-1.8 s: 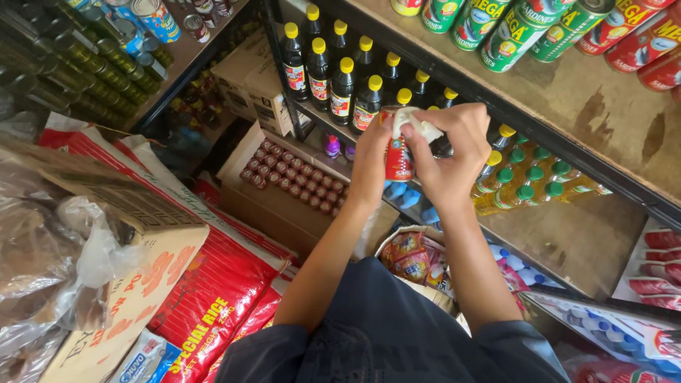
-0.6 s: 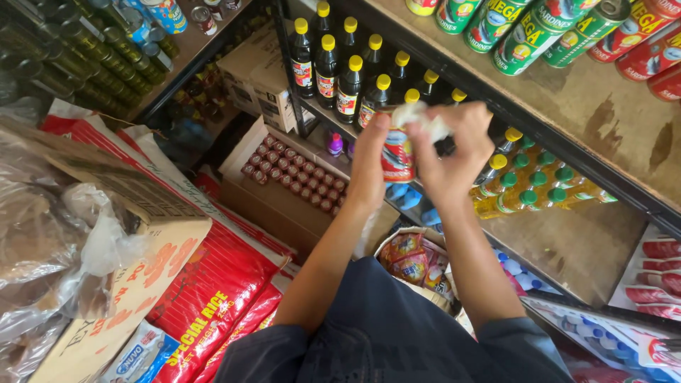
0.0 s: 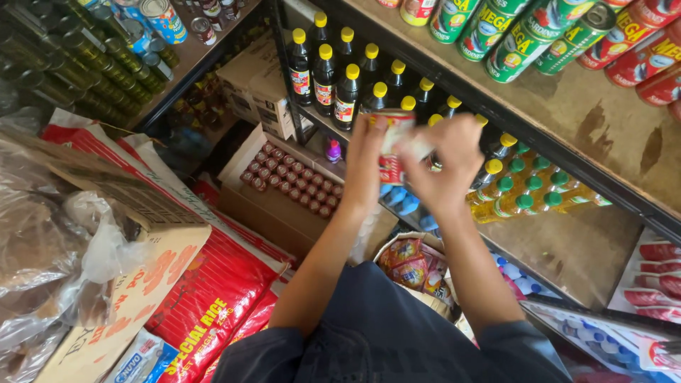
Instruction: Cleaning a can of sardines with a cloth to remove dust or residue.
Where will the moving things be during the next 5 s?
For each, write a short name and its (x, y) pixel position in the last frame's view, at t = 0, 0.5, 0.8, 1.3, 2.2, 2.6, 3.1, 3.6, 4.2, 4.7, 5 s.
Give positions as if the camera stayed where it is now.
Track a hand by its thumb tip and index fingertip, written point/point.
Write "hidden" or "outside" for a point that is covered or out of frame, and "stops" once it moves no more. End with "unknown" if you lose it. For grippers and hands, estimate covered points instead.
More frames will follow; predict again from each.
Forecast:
white cloth: (409, 141) (420, 129) (418, 137) (419, 132) (397, 164) (396, 162) (412, 137) (400, 156) (399, 146) (409, 137) (421, 139)
left hand: (384, 119)/(393, 116) (394, 124)/(402, 121) (395, 127)/(408, 126) (396, 130)/(404, 120) (376, 127)/(384, 122) (370, 121)/(381, 122) (383, 126)/(394, 128) (380, 123)/(393, 122) (371, 123)/(384, 122) (386, 123)/(395, 124) (390, 131)/(398, 128)
right hand: (400, 138)/(412, 134) (405, 131)/(420, 124) (406, 138)/(420, 132) (404, 136)/(422, 131) (387, 170)/(398, 160) (384, 166)/(396, 158) (402, 140)/(415, 132) (393, 158)/(407, 150) (388, 149)/(403, 139) (396, 141)/(410, 131) (407, 145)/(421, 133)

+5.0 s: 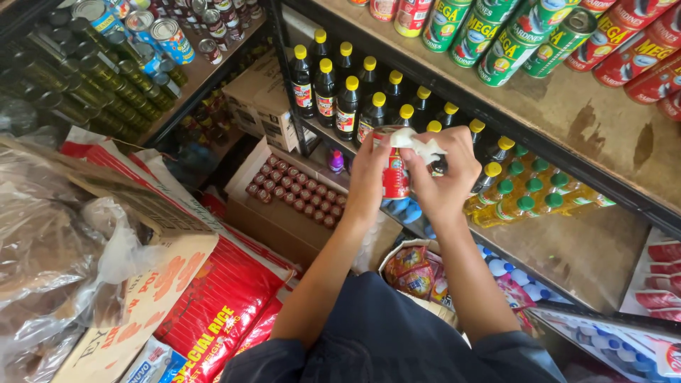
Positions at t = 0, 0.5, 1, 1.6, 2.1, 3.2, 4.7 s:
red sardine can: (394, 165) (384, 150) (389, 164) (384, 154) (379, 154) (375, 163) (374, 151)
white cloth: (416, 145) (393, 167) (409, 151) (390, 173) (378, 177) (385, 177) (387, 174)
left hand: (387, 139)/(394, 136) (371, 126)/(381, 122) (384, 134)/(390, 135) (362, 126)/(383, 124) (360, 133)/(370, 134) (359, 140)/(367, 135) (349, 124)/(359, 126)
right hand: (402, 150)/(416, 139) (384, 173)/(399, 160) (396, 155)/(412, 145) (381, 179)/(394, 168) (370, 183)/(384, 171) (376, 184)/(390, 173) (380, 179)/(388, 168)

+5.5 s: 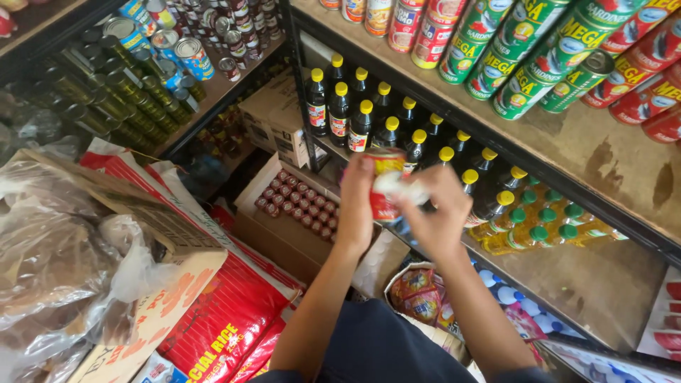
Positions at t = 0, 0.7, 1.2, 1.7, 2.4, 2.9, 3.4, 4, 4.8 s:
red sardine can: (385, 185) (377, 179) (385, 180) (379, 164) (380, 166) (383, 178) (382, 182) stops
white cloth: (400, 187) (390, 188) (407, 161) (388, 184) (391, 176) (406, 160) (396, 164) (400, 163) (391, 174)
left hand: (375, 153)/(393, 150) (359, 155)/(371, 150) (375, 157)/(385, 145) (362, 141)/(375, 135) (365, 144)/(382, 132) (370, 155)/(382, 150) (379, 155)/(389, 150) (364, 151)/(387, 153) (366, 157)/(379, 155)
right hand: (391, 189)/(405, 182) (381, 188)/(395, 179) (393, 165)/(408, 155) (376, 186)/(391, 176) (376, 182)/(396, 169) (390, 166)/(408, 157) (385, 168)/(401, 162) (388, 166)/(404, 160) (382, 177)/(399, 168)

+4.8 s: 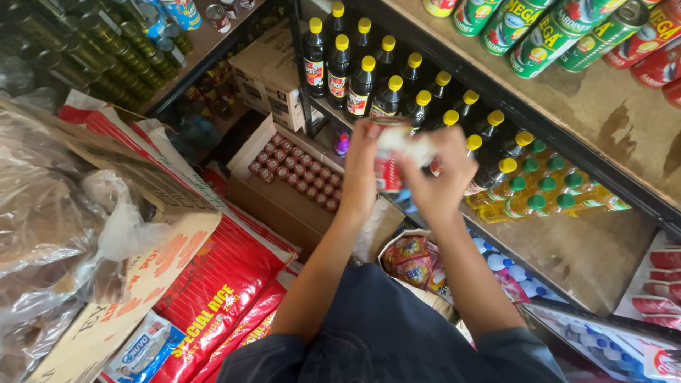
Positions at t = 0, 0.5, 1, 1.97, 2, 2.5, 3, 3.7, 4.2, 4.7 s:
red sardine can: (388, 157) (391, 161) (393, 157) (388, 152) (387, 146) (387, 144) (386, 155) (384, 146) (381, 154) (383, 161)
white cloth: (404, 146) (409, 134) (410, 131) (402, 147) (396, 158) (392, 169) (437, 118) (393, 172) (391, 173) (399, 146)
right hand: (394, 149)/(413, 140) (394, 139)/(412, 129) (395, 134)/(413, 125) (388, 152)/(406, 144) (386, 160)/(401, 152) (379, 172)/(392, 164) (454, 113)/(430, 128) (381, 176)/(393, 163) (382, 179)/(395, 167) (383, 150)/(406, 144)

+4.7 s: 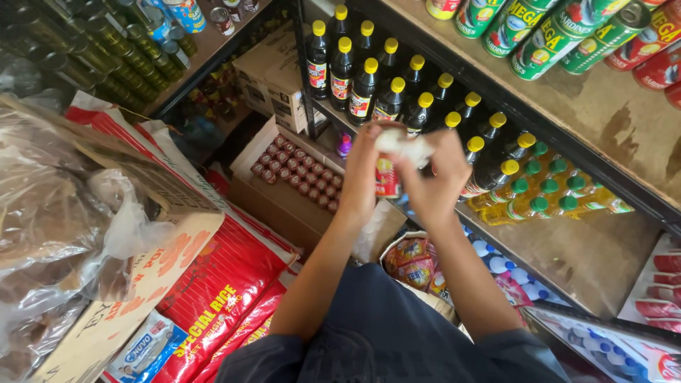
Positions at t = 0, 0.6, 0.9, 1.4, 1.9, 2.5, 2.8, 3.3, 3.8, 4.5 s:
red sardine can: (387, 161) (392, 153) (398, 161) (407, 153) (403, 155) (409, 162) (409, 155) (402, 154) (409, 151) (405, 146)
white cloth: (403, 146) (405, 152) (420, 129) (472, 114) (425, 153) (427, 158) (431, 146) (420, 148) (414, 171) (417, 167)
left hand: (372, 125)/(393, 124) (379, 122)/(395, 124) (390, 133)/(405, 134) (443, 177)/(414, 130) (432, 162)/(416, 127) (424, 162)/(423, 133) (423, 151)/(420, 129) (422, 150)/(413, 128) (433, 148)/(421, 129) (429, 147)/(414, 119)
right hand: (388, 149)/(410, 143) (391, 158)/(409, 149) (400, 134)/(420, 125) (457, 115)/(472, 107) (443, 149)/(424, 150) (432, 158)/(422, 150) (442, 143)/(430, 136) (430, 141)/(418, 139) (420, 166)/(407, 162) (427, 165)/(415, 159)

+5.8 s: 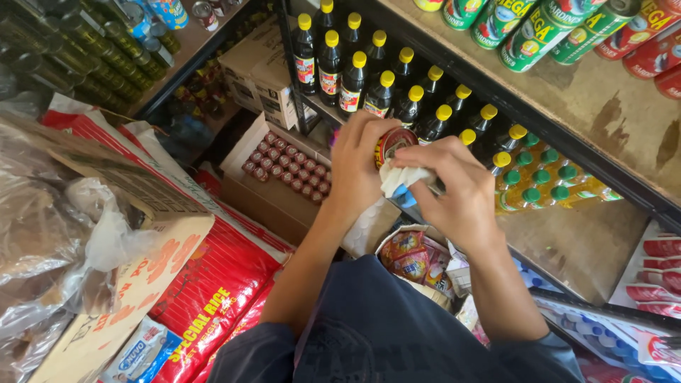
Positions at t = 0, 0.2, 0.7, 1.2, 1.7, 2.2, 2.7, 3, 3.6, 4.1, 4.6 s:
red sardine can: (393, 150) (390, 154) (391, 158) (389, 152) (388, 150) (380, 145) (383, 144) (389, 140) (379, 135) (362, 132) (367, 140)
white cloth: (401, 178) (420, 165) (401, 165) (411, 160) (401, 161) (392, 155) (398, 148) (397, 156) (448, 122) (381, 149) (395, 152)
left hand: (415, 149)/(399, 123) (417, 151)/(395, 127) (416, 158)/(407, 136) (417, 143)/(397, 124) (415, 143)/(398, 125) (410, 139)/(390, 118) (410, 142)/(394, 120) (415, 146)/(403, 119) (420, 151)/(389, 108) (339, 114)/(375, 119) (348, 118)/(377, 123)
right hand: (411, 168)/(398, 158) (433, 158)/(417, 152) (414, 145)/(402, 160) (421, 150)/(410, 154) (425, 149)/(398, 152) (412, 140)/(392, 146) (412, 132)/(398, 141) (400, 136)/(398, 147) (444, 123)/(455, 113) (401, 167)/(379, 149) (398, 156)/(389, 147)

